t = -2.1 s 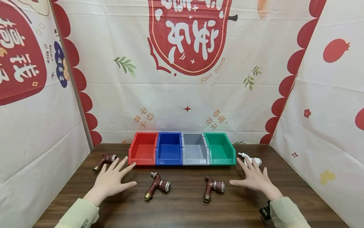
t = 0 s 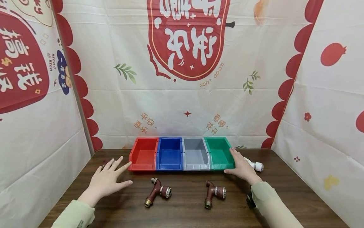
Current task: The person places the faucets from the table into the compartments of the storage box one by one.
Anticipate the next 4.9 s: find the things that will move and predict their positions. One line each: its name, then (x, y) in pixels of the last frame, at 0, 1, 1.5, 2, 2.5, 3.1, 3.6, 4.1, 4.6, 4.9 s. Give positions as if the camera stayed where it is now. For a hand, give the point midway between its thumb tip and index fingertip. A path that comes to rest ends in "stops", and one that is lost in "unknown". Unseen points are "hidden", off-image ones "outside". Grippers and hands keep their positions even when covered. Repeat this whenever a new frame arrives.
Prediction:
left hand: (138, 172) (130, 160) (123, 157) (118, 158) (121, 158) (117, 162) (120, 163) stops

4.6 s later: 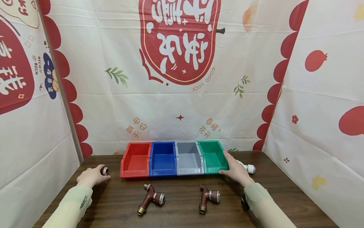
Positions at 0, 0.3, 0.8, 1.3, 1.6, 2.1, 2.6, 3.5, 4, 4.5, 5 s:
dark red faucet: (102, 171) (102, 171) (102, 171) (102, 170) (102, 170) (102, 169) (100, 167) (102, 162) (102, 160) (104, 158) (105, 156)
left hand: (113, 170) (112, 170) (111, 170) (111, 170) (111, 169) (111, 169) (110, 167) (111, 164) (112, 162) (113, 160) (115, 158)

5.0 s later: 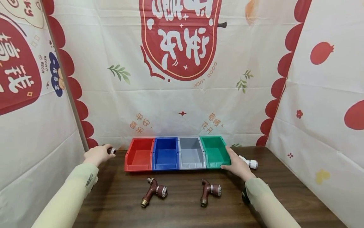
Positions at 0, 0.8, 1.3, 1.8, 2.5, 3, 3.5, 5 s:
dark red faucet: (109, 151) (113, 147) (116, 144) (118, 143) (124, 141) (129, 140) (137, 140) (144, 144)
left hand: (119, 153) (123, 149) (125, 146) (127, 145) (134, 142) (139, 141) (146, 140) (153, 145)

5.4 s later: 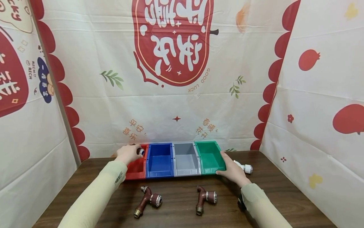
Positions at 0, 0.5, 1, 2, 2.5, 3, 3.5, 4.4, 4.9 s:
dark red faucet: (138, 151) (138, 152) (138, 154) (139, 154) (139, 155) (139, 156) (139, 156) (140, 158) (140, 159)

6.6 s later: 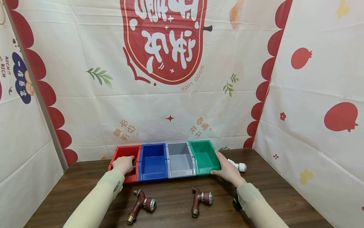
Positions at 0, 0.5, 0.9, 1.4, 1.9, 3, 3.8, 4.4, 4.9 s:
dark red faucet: (133, 163) (133, 163) (134, 163) (134, 164) (133, 165) (124, 172) stops
left hand: (140, 162) (140, 164) (140, 163) (140, 163) (139, 164) (144, 165) (157, 200) (158, 205) (159, 206)

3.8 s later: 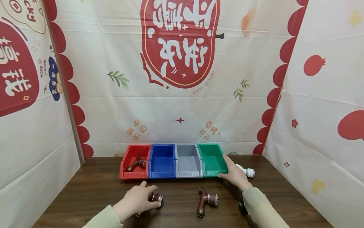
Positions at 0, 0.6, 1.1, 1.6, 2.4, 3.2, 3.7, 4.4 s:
left hand: (165, 197) (165, 201) (166, 203) stops

